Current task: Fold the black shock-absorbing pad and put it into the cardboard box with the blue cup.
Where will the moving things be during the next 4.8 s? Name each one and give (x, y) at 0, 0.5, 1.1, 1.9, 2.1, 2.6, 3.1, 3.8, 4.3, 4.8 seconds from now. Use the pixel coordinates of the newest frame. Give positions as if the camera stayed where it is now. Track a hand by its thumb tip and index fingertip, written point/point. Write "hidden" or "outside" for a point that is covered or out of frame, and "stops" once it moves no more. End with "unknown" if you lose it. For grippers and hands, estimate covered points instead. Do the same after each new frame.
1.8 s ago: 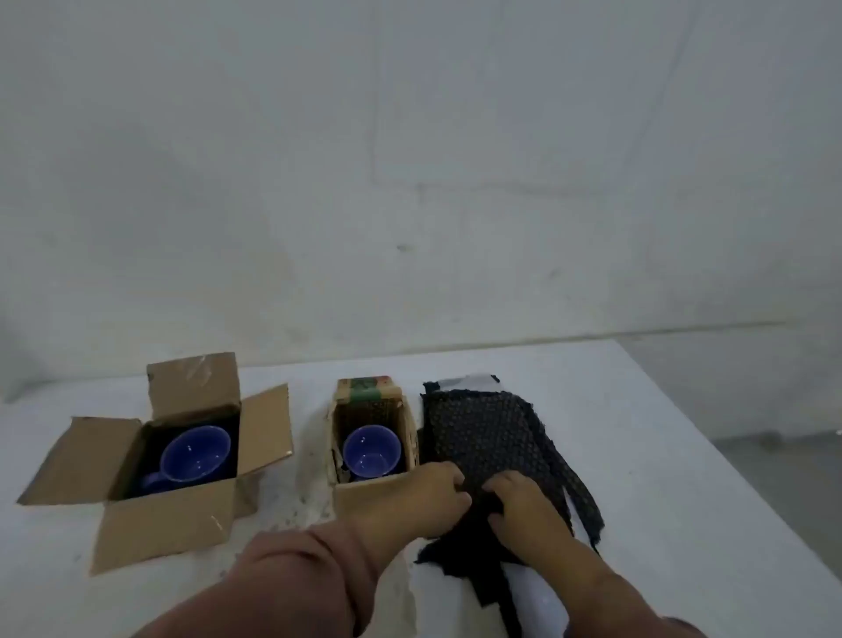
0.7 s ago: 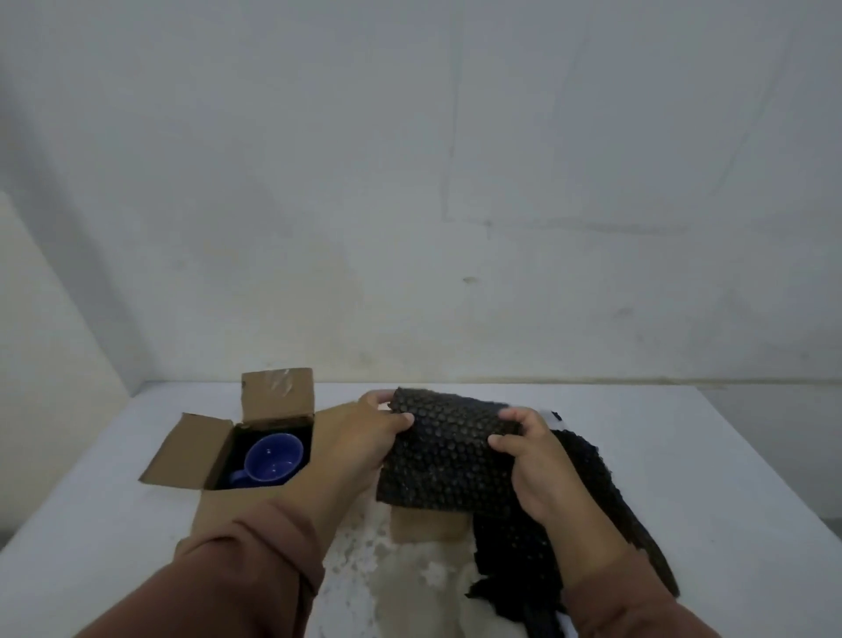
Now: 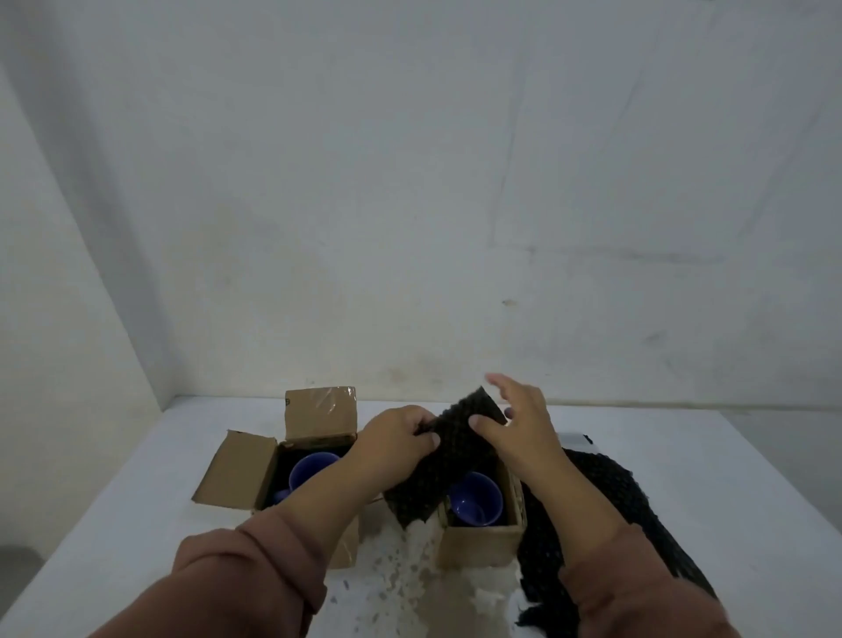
small black padding sheet: (446, 456) (442, 482) (458, 465) (485, 507) (488, 510) (489, 522) hidden hidden hidden hidden
large black padding sheet: (592, 526) (592, 526) (592, 526) (592, 526) (592, 526) (592, 526) (592, 526) (592, 526) (582, 532) (546, 492)
left hand: (438, 429)/(437, 430) (403, 432)/(427, 444) (445, 452)/(448, 449) (493, 524)/(477, 499) (476, 504)/(473, 494) (459, 503)/(474, 511) (476, 502)/(484, 507) (482, 514)/(479, 518) (530, 515)/(523, 498) (558, 437)/(552, 465)
right hand: (469, 413)/(477, 377) (486, 462)/(462, 467) (465, 451)/(459, 428) (503, 496)/(487, 500) (505, 511)/(479, 504) (510, 502)/(495, 514) (510, 500)/(508, 518) (526, 490)/(507, 486) (566, 568)/(562, 563) (551, 514)/(544, 510)

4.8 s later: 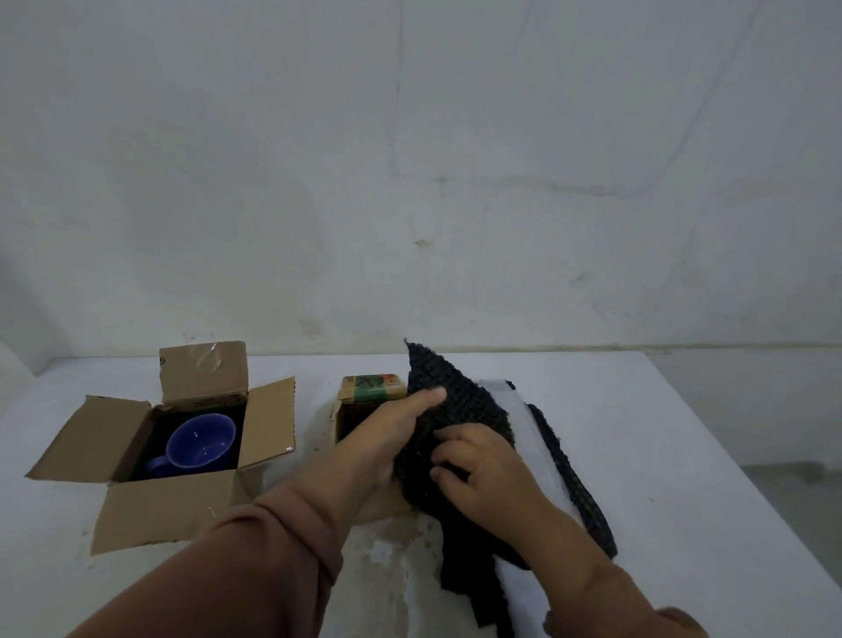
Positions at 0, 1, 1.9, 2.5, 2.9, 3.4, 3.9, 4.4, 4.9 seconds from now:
large black padding sheet: (454, 441) (330, 400) (321, 436) (342, 408) (359, 405) (377, 417) (373, 422) (375, 419) (368, 422)
left hand: (448, 387)/(448, 416) (313, 397)/(309, 346) (252, 383)/(278, 385) (298, 416)/(318, 386) (328, 402)/(342, 392) (357, 402)/(355, 388) (343, 423)/(348, 416) (345, 436)/(353, 408) (368, 455)/(362, 409)
right hand: (433, 468)/(431, 463) (363, 354)/(351, 348) (384, 399)/(345, 407) (382, 402)/(369, 395) (382, 393)/(384, 382) (398, 409)/(393, 388) (408, 445)/(393, 424) (413, 465)/(401, 449) (380, 439)/(382, 397)

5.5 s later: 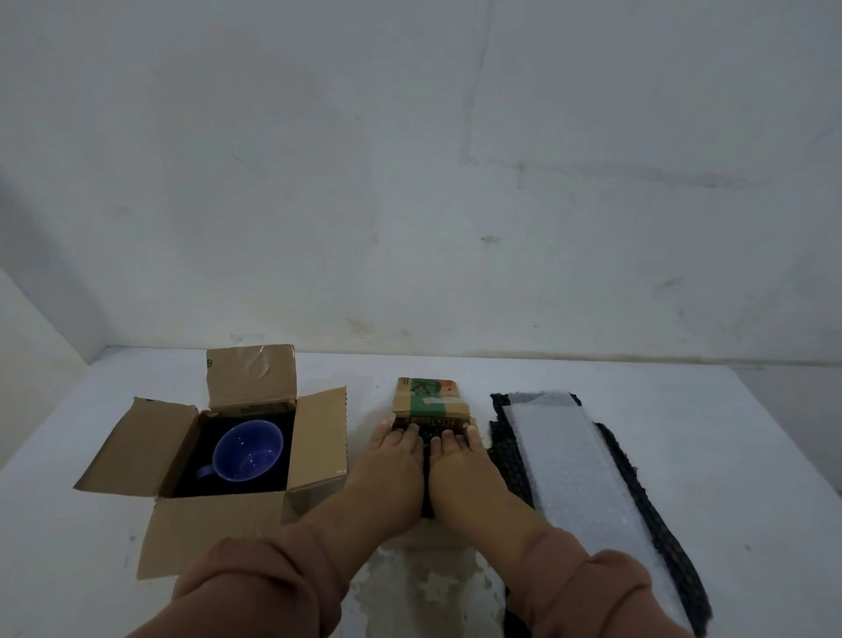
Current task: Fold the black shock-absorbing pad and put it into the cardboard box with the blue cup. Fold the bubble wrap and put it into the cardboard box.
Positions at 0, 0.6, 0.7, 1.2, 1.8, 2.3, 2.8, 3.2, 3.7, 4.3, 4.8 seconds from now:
clear bubble wrap sheet: (576, 489) (597, 516) (600, 519) (574, 587) (429, 456) (362, 398) (348, 487) (382, 468) (433, 458) (431, 465) (426, 469)
left hand: (433, 487)/(425, 423) (500, 500)/(497, 445) (522, 520)/(525, 469) (554, 479)/(567, 497) (403, 410)/(390, 336) (353, 399)/(365, 372) (330, 413)/(343, 383) (355, 429)/(375, 417) (414, 461)/(405, 414) (391, 519)/(405, 466) (407, 492)/(413, 431)
right hand: (429, 473)/(433, 423) (546, 553)/(562, 550) (556, 548)/(575, 562) (539, 495)/(532, 502) (470, 394)/(466, 352) (425, 311)/(417, 311) (404, 420)/(382, 410) (457, 427)/(417, 435) (462, 441)/(452, 433) (460, 457)/(439, 444) (453, 479)/(444, 424)

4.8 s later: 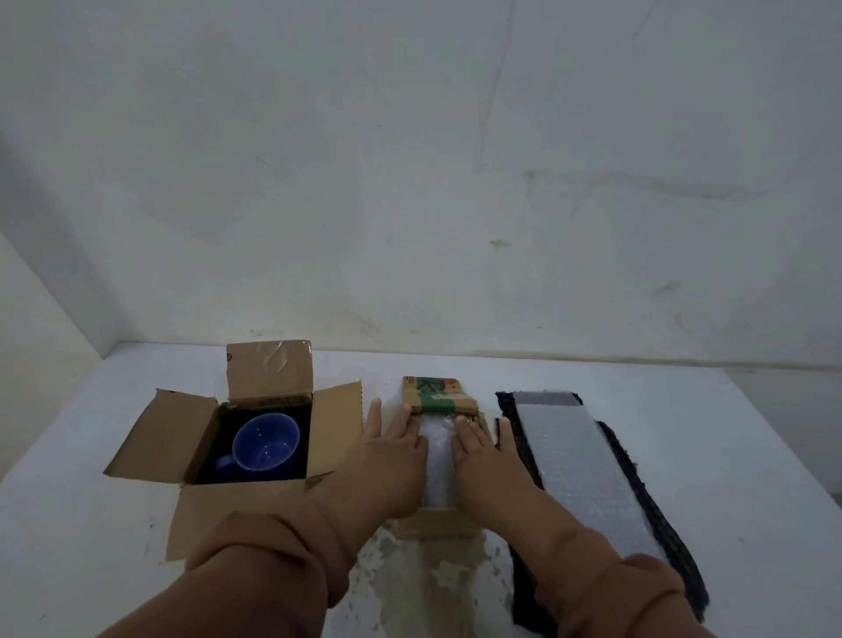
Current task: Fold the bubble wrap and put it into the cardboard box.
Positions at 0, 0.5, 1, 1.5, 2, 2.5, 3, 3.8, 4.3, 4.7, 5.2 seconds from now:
clear bubble wrap sheet: (579, 484) (579, 484) (607, 512) (506, 505) (452, 468) (424, 445) (427, 441) (444, 449) (441, 454) (438, 460) (447, 459)
left hand: (420, 483)/(424, 425) (429, 478)/(435, 428) (507, 483)/(510, 456) (476, 423)/(501, 432) (432, 415)/(422, 349) (429, 429)/(427, 399) (394, 424)/(406, 408) (425, 443)/(411, 400) (430, 474)/(430, 423) (424, 489)/(426, 431) (464, 473)/(478, 426)
right hand: (464, 471)/(454, 418) (525, 456)/(525, 451) (577, 499)/(584, 508) (534, 437)/(530, 424) (472, 414)/(469, 367) (473, 348)/(477, 363) (458, 438)/(452, 413) (463, 434)/(459, 423) (460, 460)/(441, 407) (438, 493)/(438, 422) (554, 520)/(569, 518)

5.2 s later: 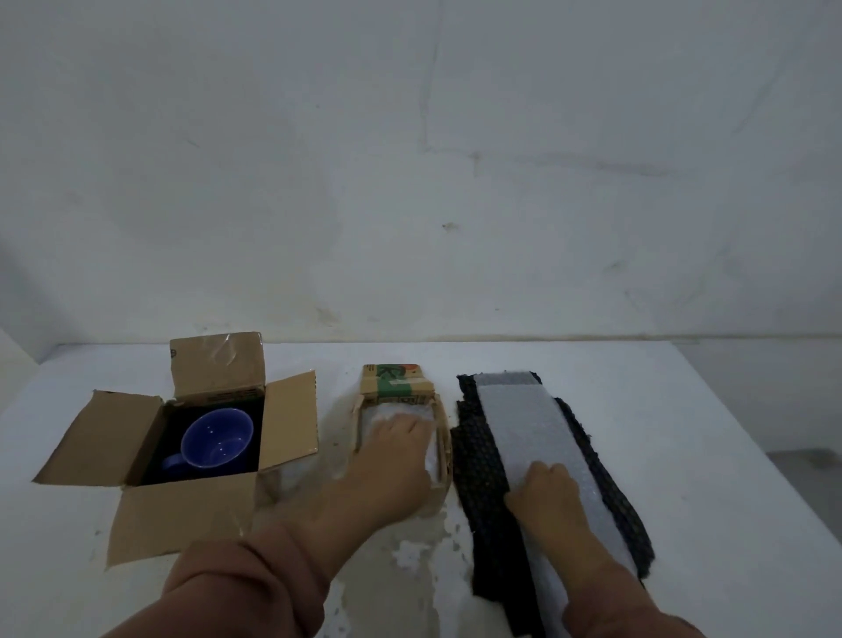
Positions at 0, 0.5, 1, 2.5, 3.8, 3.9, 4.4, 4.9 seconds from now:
clear bubble wrap sheet: (542, 467) (528, 520) (417, 455) (370, 461) (393, 443) (393, 443) (410, 445) (396, 448)
clear bubble wrap sheet: hidden (531, 462) (531, 462) (531, 462) (531, 462) (531, 462) (531, 462) (546, 475)
left hand: (419, 454)/(433, 408) (505, 448)/(515, 463) (379, 378)/(383, 364) (348, 431)/(360, 417) (398, 473)/(374, 413) (392, 472)/(373, 412) (384, 454)/(404, 409) (453, 469)/(465, 450)
right hand: (512, 493)/(526, 491) (513, 446)/(518, 465) (463, 404)/(476, 394) (442, 424)/(397, 431) (410, 475)/(403, 405) (406, 476)/(400, 406) (507, 478)/(507, 487) (523, 507)/(522, 502)

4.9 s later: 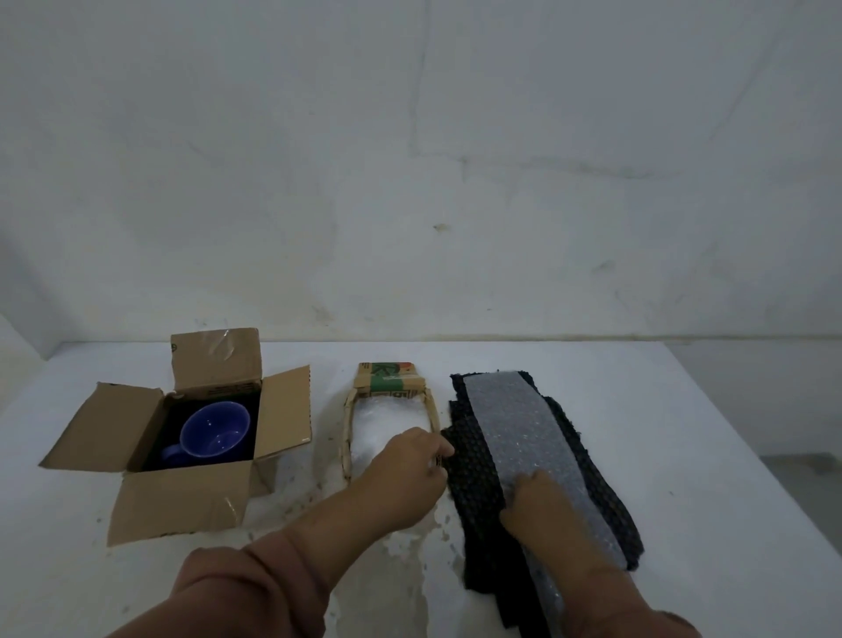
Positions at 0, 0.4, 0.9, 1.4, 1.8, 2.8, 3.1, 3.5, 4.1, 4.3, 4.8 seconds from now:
clear bubble wrap sheet: (529, 463) (469, 488) (385, 450) (315, 383) (327, 411) (381, 445) (387, 425) (386, 434) (387, 437) (385, 438) (393, 435)
left hand: (440, 458)/(452, 441) (456, 409)/(473, 438) (352, 351)/(341, 342) (318, 342)/(330, 330) (326, 381)/(331, 373) (367, 418)/(366, 398) (372, 409)/(359, 362) (376, 445)/(376, 403) (367, 458)/(371, 394) (357, 451)/(371, 392) (359, 435)/(345, 390)
right hand: (511, 499)/(510, 494) (452, 427)/(464, 447) (435, 371)/(436, 339) (379, 331)/(385, 335) (380, 362)/(393, 346) (412, 428)/(394, 419) (410, 415)/(400, 405) (407, 448)/(393, 395) (407, 461)/(394, 397) (398, 460)/(393, 397) (427, 379)/(426, 375)

